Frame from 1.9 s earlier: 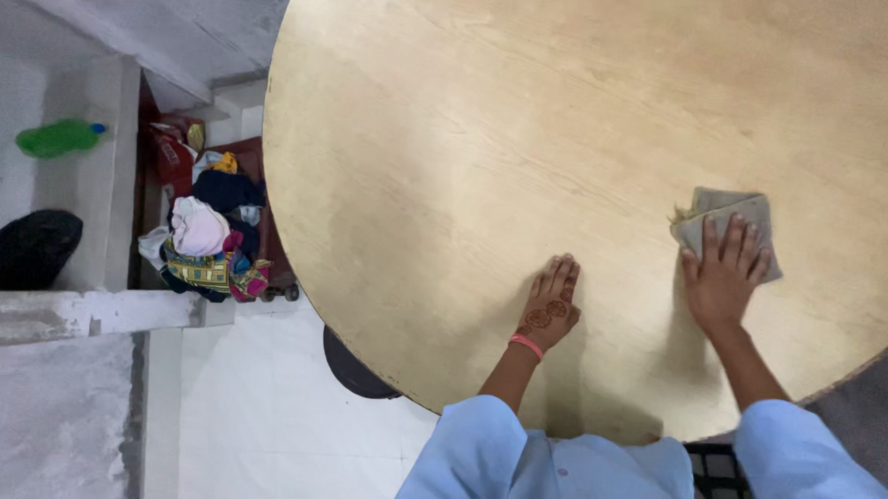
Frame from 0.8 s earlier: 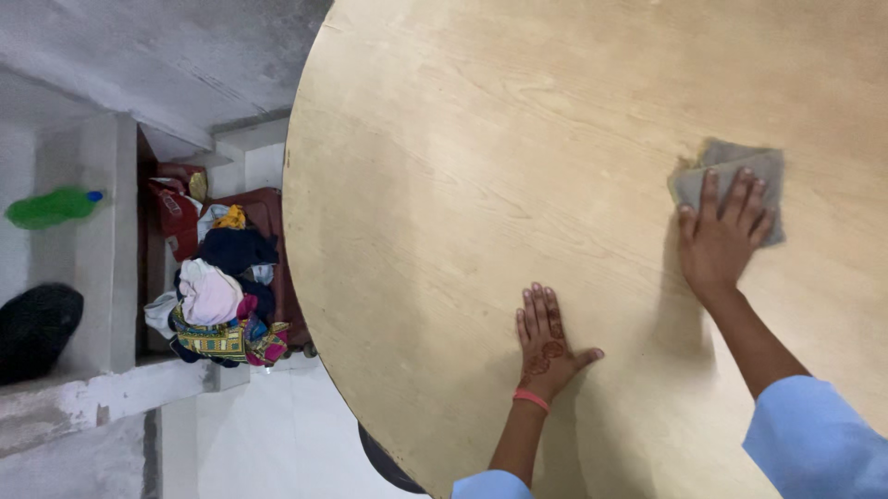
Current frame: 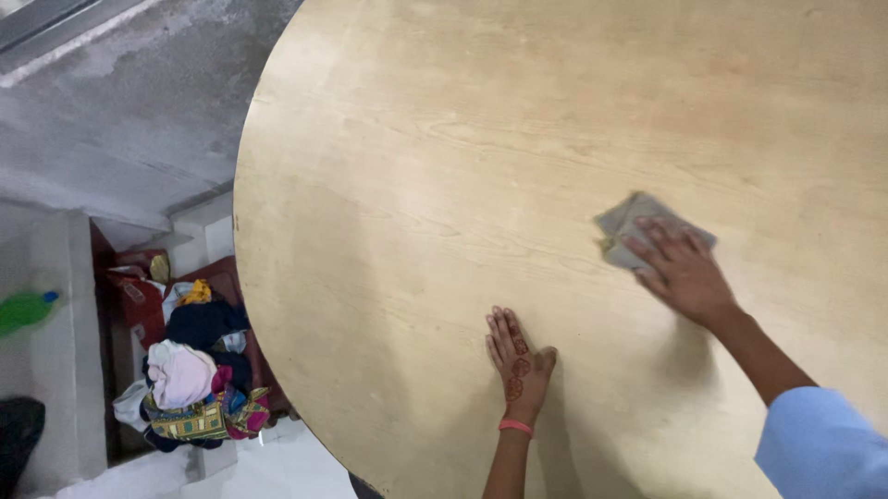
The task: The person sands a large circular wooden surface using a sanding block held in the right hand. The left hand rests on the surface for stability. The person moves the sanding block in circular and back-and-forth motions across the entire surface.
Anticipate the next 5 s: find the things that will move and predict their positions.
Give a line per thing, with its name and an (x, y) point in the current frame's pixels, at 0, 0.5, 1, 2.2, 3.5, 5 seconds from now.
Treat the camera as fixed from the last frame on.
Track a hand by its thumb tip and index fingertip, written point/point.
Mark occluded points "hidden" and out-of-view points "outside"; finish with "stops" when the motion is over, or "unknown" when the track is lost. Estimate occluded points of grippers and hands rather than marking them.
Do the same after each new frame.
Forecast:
folded gray cloth pad: (652, 236) (632, 323) (760, 349) (730, 166) (674, 296) (619, 353)
left hand: (554, 348)/(504, 309) (579, 398)/(544, 350) (652, 423)/(637, 366) (690, 332)/(663, 284) (657, 389)/(637, 337) (567, 418)/(574, 368)
right hand: (636, 275)/(626, 236) (594, 341)/(616, 305) (717, 379)/(730, 336) (697, 204)/(699, 160) (662, 338)/(648, 298) (589, 390)/(595, 349)

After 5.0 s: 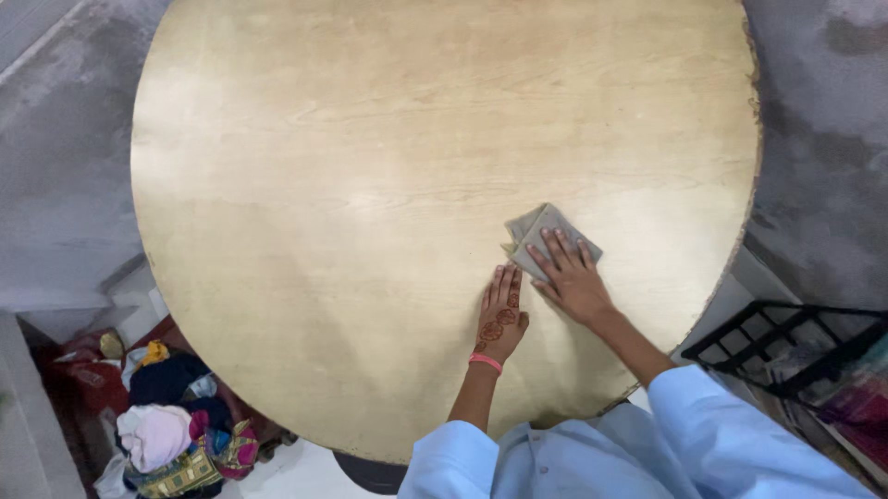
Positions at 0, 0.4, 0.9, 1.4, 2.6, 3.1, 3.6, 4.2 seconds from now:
folded gray cloth pad: (552, 243) (613, 198) (588, 256) (573, 268) (485, 197) (373, 232) (342, 164) (342, 152)
left hand: (522, 314)/(517, 267) (489, 332)/(474, 292) (512, 330)/(496, 285) (523, 348)/(507, 302) (414, 315)/(390, 279) (342, 244)/(321, 216) (320, 217)/(277, 176) (301, 230)/(256, 188)
right hand: (535, 283)/(531, 246) (567, 213)/(601, 182) (577, 291)/(568, 256) (537, 283)/(564, 254) (468, 226)/(472, 192) (372, 270)/(357, 243) (329, 195)/(333, 163) (323, 175)/(334, 141)

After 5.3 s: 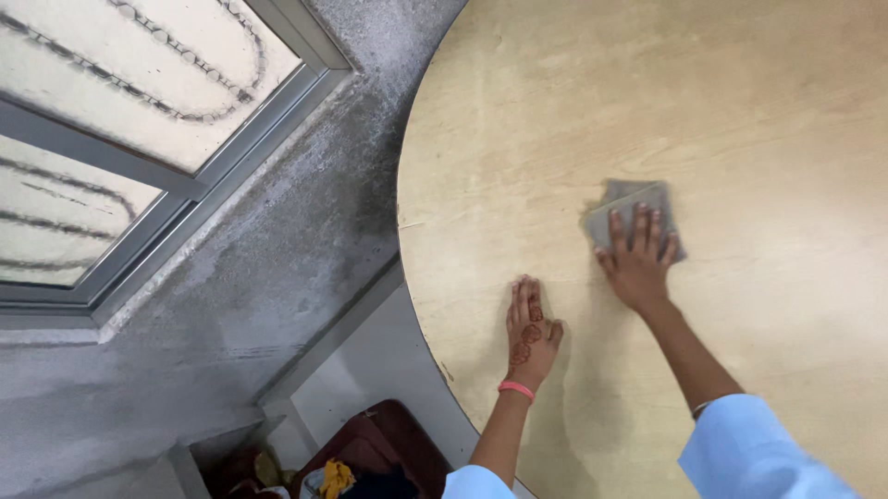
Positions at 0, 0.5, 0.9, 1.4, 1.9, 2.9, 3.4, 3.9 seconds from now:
folded gray cloth pad: (634, 225) (665, 269) (645, 250) (575, 182) (661, 72) outside outside (544, 58)
left hand: (559, 322)/(534, 280) (552, 293)/(544, 252) (554, 264)/(564, 227) (532, 155)/(547, 122) (589, 51)/(594, 16) (600, 37)/(600, 8) (596, 27)/outside (515, 66)/(514, 37)
right hand: (598, 248)/(617, 211) (639, 305)/(641, 266) (599, 263)/(631, 233) (540, 202)/(554, 170) (624, 98)/(639, 68) outside outside (520, 90)/(520, 62)

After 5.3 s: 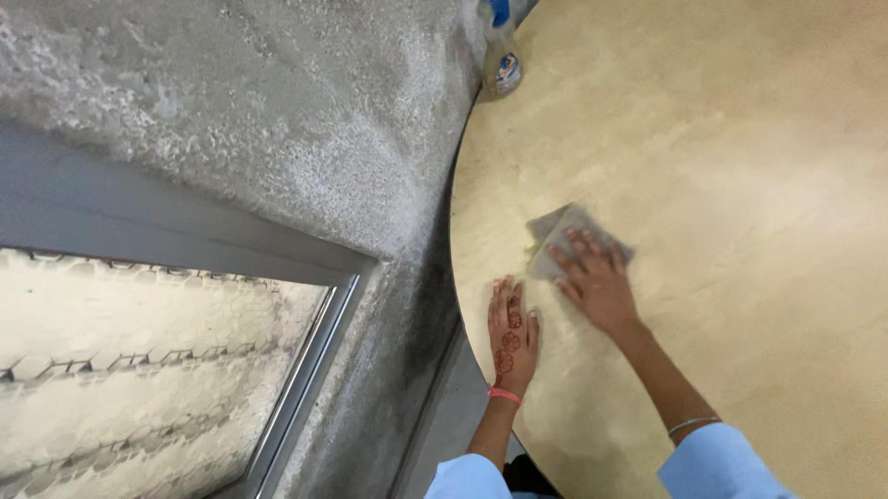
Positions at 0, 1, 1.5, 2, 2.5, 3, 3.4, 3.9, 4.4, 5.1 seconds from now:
folded gray cloth pad: (579, 244) (754, 375) (692, 396) (862, 452) outside (820, 435) outside (854, 368) (804, 297) (723, 361)
left hand: (532, 312)/(518, 283) (605, 392)/(603, 356) (655, 411)/(655, 372) (752, 464)/(755, 423) (770, 455)/(771, 413) (757, 421)/(760, 375) (765, 410)/(723, 332) (771, 411)/(728, 333) (772, 411)/(733, 333) (656, 391)/(639, 343)
right hand: (558, 281)/(553, 246) (709, 385)/(733, 356) (664, 423)/(672, 388) (805, 442)/(847, 424) (875, 458)/outside (803, 474)/(795, 435) outside (833, 407)/(824, 368) (770, 331)/(771, 294) (687, 383)/(696, 349)

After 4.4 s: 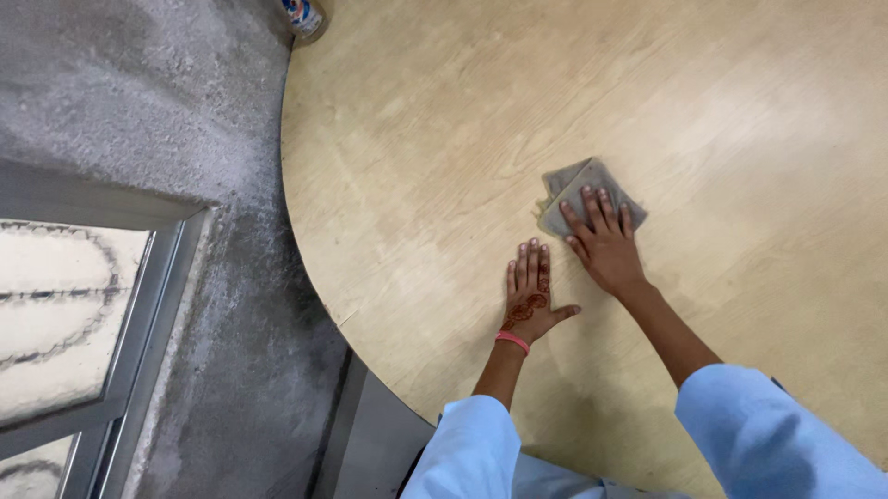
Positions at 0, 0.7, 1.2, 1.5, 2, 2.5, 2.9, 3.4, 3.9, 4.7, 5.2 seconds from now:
folded gray cloth pad: (591, 201) (527, 272) (549, 229) (529, 233) (554, 35) (409, 50) (627, 76) (426, 191) (597, 261) (663, 319) (565, 287)
left hand: (583, 312)/(542, 246) (476, 309)/(456, 267) (427, 258)/(416, 219) (437, 198)/(442, 170) (437, 143)/(436, 113) (432, 144)/(430, 114) (432, 143)/(431, 112) (409, 193)/(406, 170) (446, 253)/(449, 229) (479, 312)/(481, 285) (534, 322)/(530, 296)
right hand: (568, 238)/(565, 204) (502, 297)/(507, 265) (526, 251)/(536, 221) (499, 257)/(511, 227) (527, 65)/(538, 31) (398, 84)/(388, 56) (596, 96)/(620, 67) (420, 233)/(418, 206) (561, 258)/(597, 241) (628, 326)/(657, 301) (559, 323)/(548, 293)

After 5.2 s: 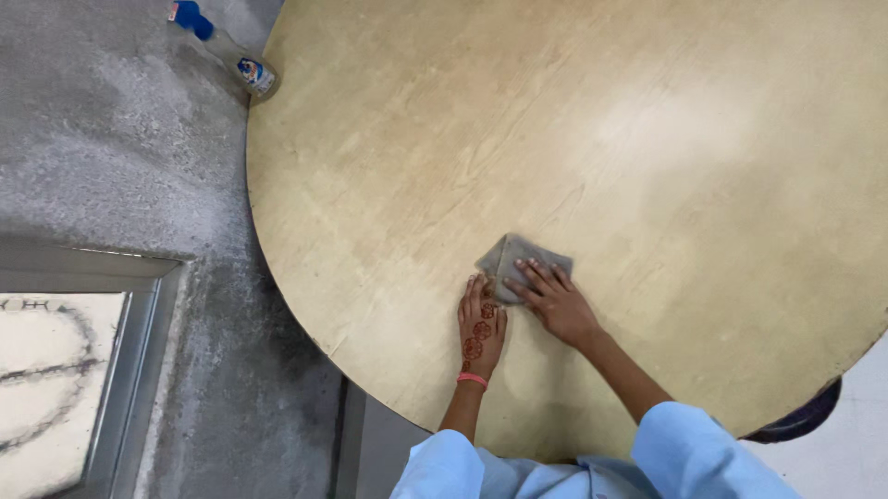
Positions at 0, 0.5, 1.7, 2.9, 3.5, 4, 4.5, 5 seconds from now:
folded gray cloth pad: (523, 270) (586, 199) (490, 146) (562, 274) (625, 295) (457, 298) (427, 287) (446, 210)
left hand: (502, 306)/(493, 284) (522, 287)/(511, 259) (534, 229)/(521, 206) (549, 313)/(527, 282) (540, 335)/(525, 300) (415, 317)/(406, 289) (396, 293)/(390, 265) (408, 213)/(401, 184)
right hand: (526, 305)/(510, 279) (563, 230)/(565, 198) (483, 182)/(470, 157) (569, 310)/(549, 282) (584, 305)/(615, 281) (450, 332)/(441, 302) (411, 320)/(408, 293) (431, 242)/(427, 214)

